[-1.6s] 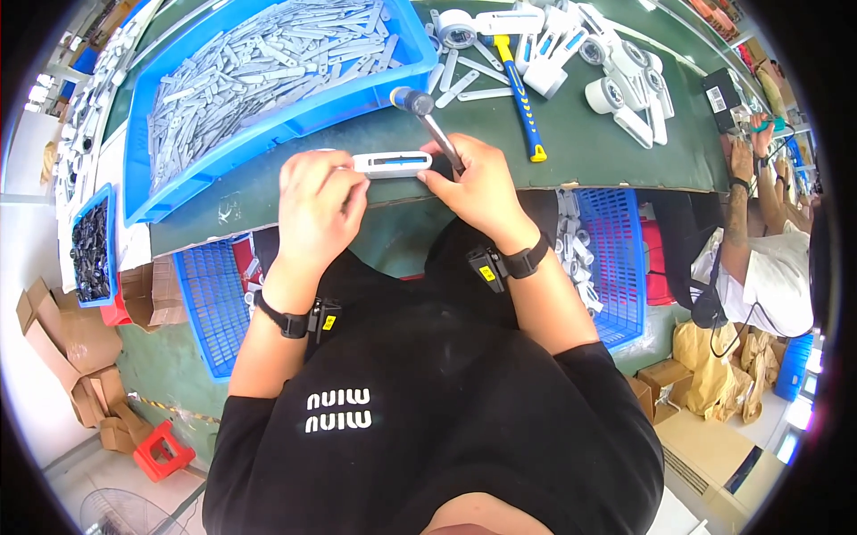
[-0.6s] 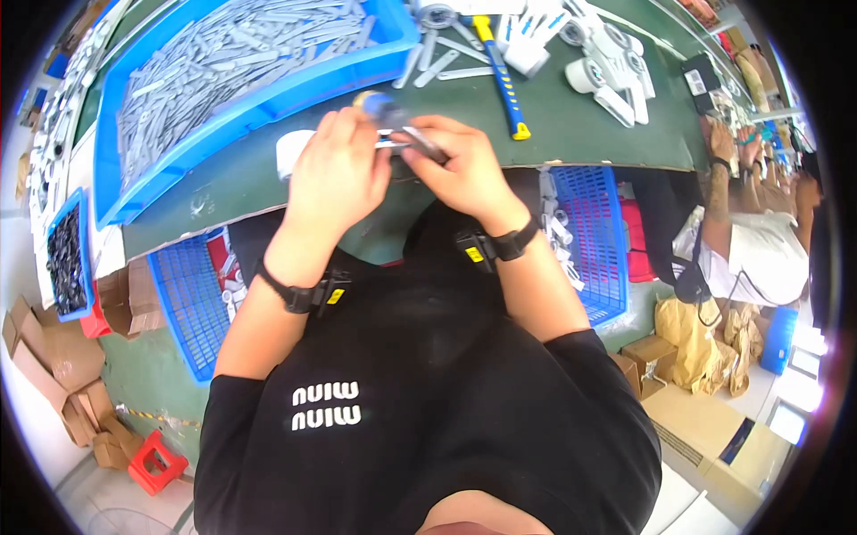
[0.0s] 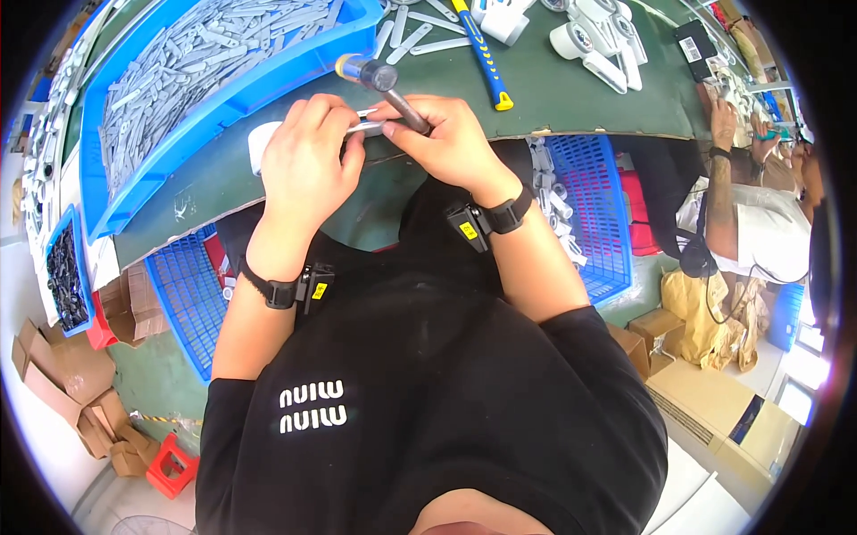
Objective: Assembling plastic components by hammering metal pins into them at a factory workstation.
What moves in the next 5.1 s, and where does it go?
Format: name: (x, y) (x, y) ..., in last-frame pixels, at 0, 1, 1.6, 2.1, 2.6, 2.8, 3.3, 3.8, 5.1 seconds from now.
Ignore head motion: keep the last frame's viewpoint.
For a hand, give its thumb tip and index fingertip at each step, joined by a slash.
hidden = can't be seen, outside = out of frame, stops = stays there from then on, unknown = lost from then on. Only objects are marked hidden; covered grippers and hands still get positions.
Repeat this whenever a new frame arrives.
small mallet with yellow and black head: (399, 103) (399, 91) (440, 83) (465, 93) (429, 65) (426, 66) (414, 73) (402, 78) (467, 114)
white plastic handheld fan housing: (319, 135) (320, 133) (322, 136) (322, 136) (324, 128) (322, 132) (335, 128) stops
flat gray plastic strip: hidden hidden outside (362, 132) (355, 117) (355, 116) (361, 117) (359, 117) (378, 115)
left hand: (353, 135)/(349, 123) (252, 18)/(251, 11) (268, 6)/outside (367, 140)/(357, 130) (345, 132)/(330, 84) (345, 133)/(330, 86) (350, 134)/(336, 126) (346, 133)/(331, 128) (354, 129)/(359, 129)
right hand: (385, 129)/(373, 117) (393, 120)/(390, 108) (403, 122)/(403, 104) (405, 119)/(389, 104) (388, 97)/(388, 97) (385, 98)/(386, 99) (388, 106)/(394, 100) (387, 103)/(396, 101) (480, 147)/(465, 101)

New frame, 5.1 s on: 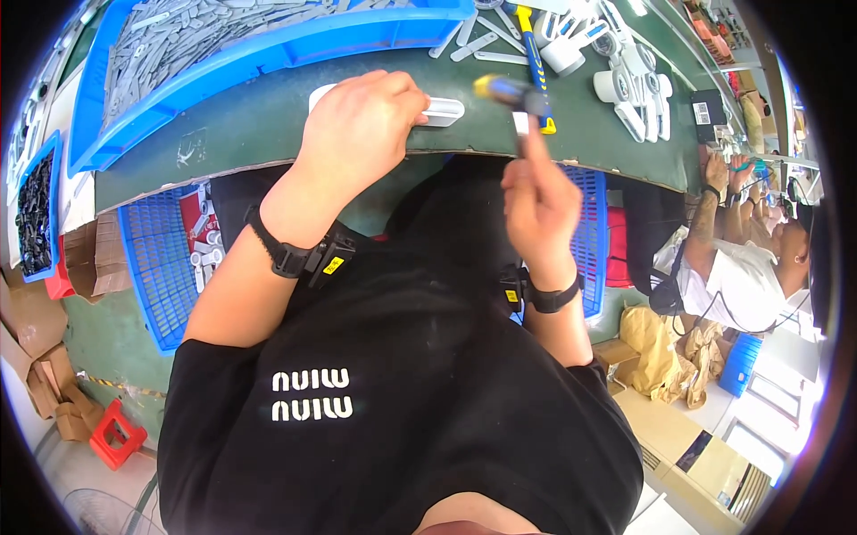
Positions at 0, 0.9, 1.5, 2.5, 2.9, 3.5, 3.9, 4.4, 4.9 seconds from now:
small mallet with yellow and black head: (522, 131) (535, 139) (530, 128) (498, 117) (495, 130) (430, 116) (423, 131) (558, 119) (524, 121)
white plastic handheld fan housing: (388, 107) (390, 119) (430, 110) (425, 112) (420, 112) (414, 114) (414, 112) (428, 113) (399, 95)
flat gray plastic strip: (437, 107) (436, 144) (407, 104) (406, 106) (393, 107) (388, 106) (381, 108) (407, 107) (375, 98)
left hand: (408, 114)/(413, 115) (402, 137)/(426, 124) (387, 118)/(388, 104) (384, 118)/(387, 104) (392, 119)/(378, 78) (388, 120)/(360, 38) (388, 120)/(356, 44) (393, 125)/(388, 110) (376, 118)/(366, 77)
right hand: (525, 164)/(525, 119) (528, 166)/(529, 126) (524, 174)/(530, 112) (496, 169)/(491, 111) (480, 176)/(473, 110) (435, 169)/(418, 105) (452, 160)/(431, 108) (518, 167)/(528, 112) (518, 162)/(524, 112)

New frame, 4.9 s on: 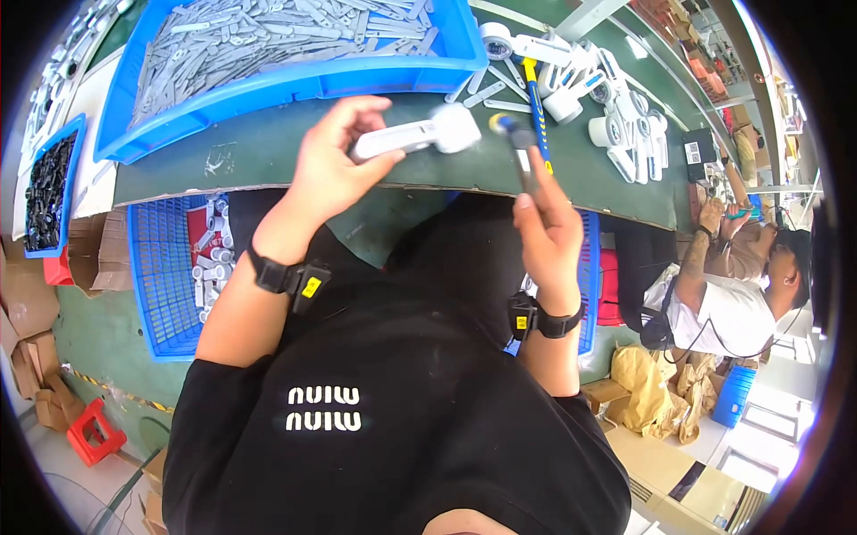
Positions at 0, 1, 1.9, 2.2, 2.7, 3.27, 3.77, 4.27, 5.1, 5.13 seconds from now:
small mallet with yellow and black head: (524, 163) (502, 120) (504, 119) (504, 120) (488, 124) (533, 122) (528, 125) (493, 121) (481, 130) (483, 129)
white plastic handheld fan housing: (420, 134) (414, 130) (414, 130) (414, 130) (414, 130) (414, 130) (399, 135) stops
flat gray plastic strip: hidden hidden hidden hidden hidden (470, 127) (474, 127) (426, 139) stops
left hand: (395, 153)/(389, 115) (289, 1)/outside (282, 40)/(291, 31) (295, 34)/(302, 28) (353, 43)/(356, 36) (436, 157)/(438, 96) (453, 171)/(443, 152) (402, 151)/(410, 109) (410, 152)/(400, 138) (411, 151)/(401, 138)
right hand: (517, 200)/(524, 155) (480, 143)/(476, 128) (477, 141)/(476, 129) (477, 142)/(476, 130) (468, 145)/(464, 145) (506, 134)/(499, 137) (506, 129)/(501, 134) (465, 140)/(460, 146) (453, 149)/(453, 148) (456, 146)/(456, 145)

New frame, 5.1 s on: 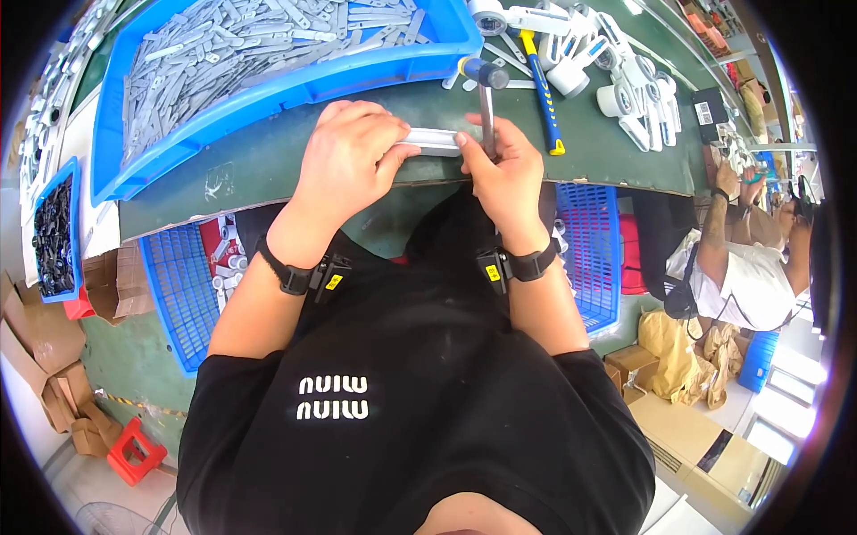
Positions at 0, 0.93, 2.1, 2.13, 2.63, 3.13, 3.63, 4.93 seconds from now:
small mallet with yellow and black head: (486, 114) (463, 112) (492, 162) (501, 159) (535, 178) (513, 159) (512, 168) (523, 169)
white plastic handheld fan housing: (395, 139) (397, 144) (398, 146) (399, 147) (444, 149) (465, 156) (461, 152) (451, 149)
flat gray plastic strip: (428, 136) (437, 137) (444, 139) (446, 139) (437, 172) (436, 144) stops
left hand: (413, 147)/(401, 135) (441, 155)/(434, 141) (441, 147)/(433, 148) (442, 147)/(433, 148) (420, 182)/(448, 177) (420, 160)/(418, 140) (425, 157)/(415, 133) (428, 161)/(420, 126)
right hand: (460, 136)/(460, 133) (449, 138)/(450, 139) (508, 197)/(500, 148) (513, 197)/(506, 148) (534, 207)/(521, 178) (517, 203)/(515, 150) (500, 202)/(497, 155) (517, 206)/(519, 153)

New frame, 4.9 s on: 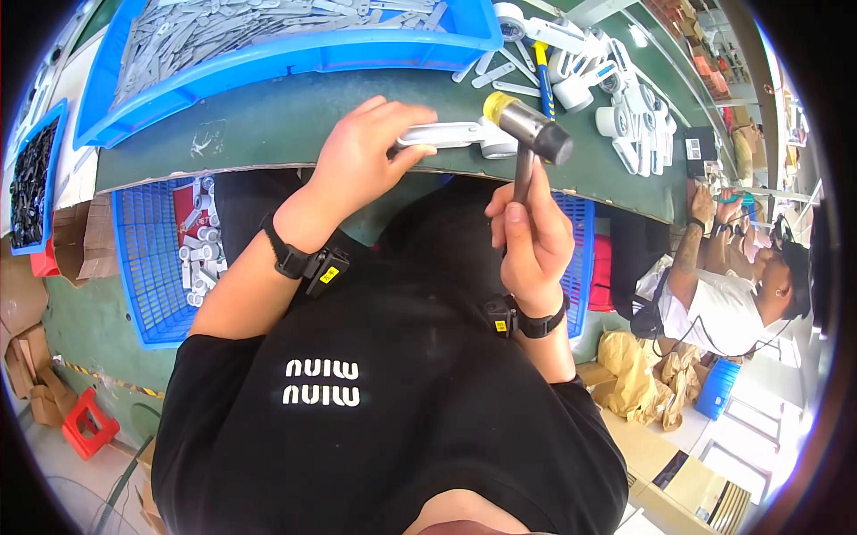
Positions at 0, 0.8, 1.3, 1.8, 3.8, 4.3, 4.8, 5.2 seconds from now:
small mallet with yellow and black head: (524, 169) (519, 155) (474, 162) (533, 177) (645, 162) (648, 161) (577, 122) (444, 89)
white plastic handheld fan housing: (463, 135) (464, 133) (465, 132) (466, 133) (155, 239) hidden hidden hidden
white plastic handheld fan housing: (619, 138) (619, 138) (619, 138) (619, 138) (619, 138) (609, 133) (492, 123) (379, 124)
flat gray plastic strip: (437, 132) (433, 132) (431, 131) (436, 132) (139, 248) hidden hidden hidden
right hand: (511, 204)/(523, 153) (518, 204)/(526, 159) (490, 203)/(487, 159) (509, 213)/(520, 168) (627, 169)/(638, 164) (632, 162)/(625, 171) (556, 133)/(548, 149) (429, 123)/(431, 128)

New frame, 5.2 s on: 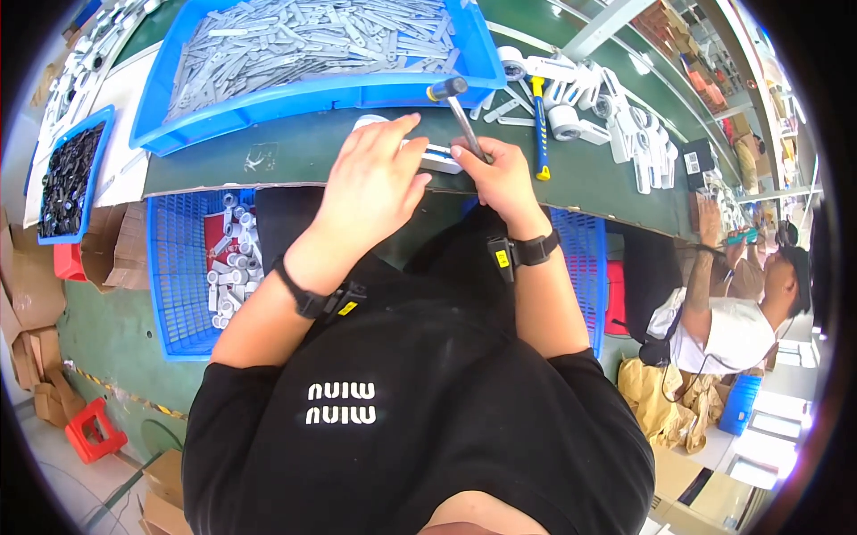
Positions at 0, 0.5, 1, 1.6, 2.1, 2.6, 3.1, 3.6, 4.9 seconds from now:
small mallet with yellow and black head: (463, 124) (473, 142) (484, 138) (493, 133) (499, 135) (502, 140) (510, 145) (515, 122) (465, 135)
white plastic handheld fan housing: (412, 151) (410, 148) (413, 150) (428, 159) (413, 152) stops
flat gray plastic strip: hidden hidden hidden hidden hidden hidden (350, 26) (454, 150) (443, 156)
left hand: (421, 173)/(423, 149) (432, 164)/(435, 151) (430, 163)/(431, 153) (452, 141)/(446, 127) (288, 33)/(300, 32) (301, 42)/(307, 35) (335, 32)/(335, 27) (432, 157)/(440, 131) (434, 167)/(433, 152)
right hand: (452, 154)/(454, 159) (455, 171)/(452, 153) (461, 170)/(459, 154) (472, 163)/(466, 152) (475, 164)/(468, 154) (477, 166)/(469, 157) (480, 167)/(472, 156) (480, 150)/(470, 146) (457, 159)/(457, 156)

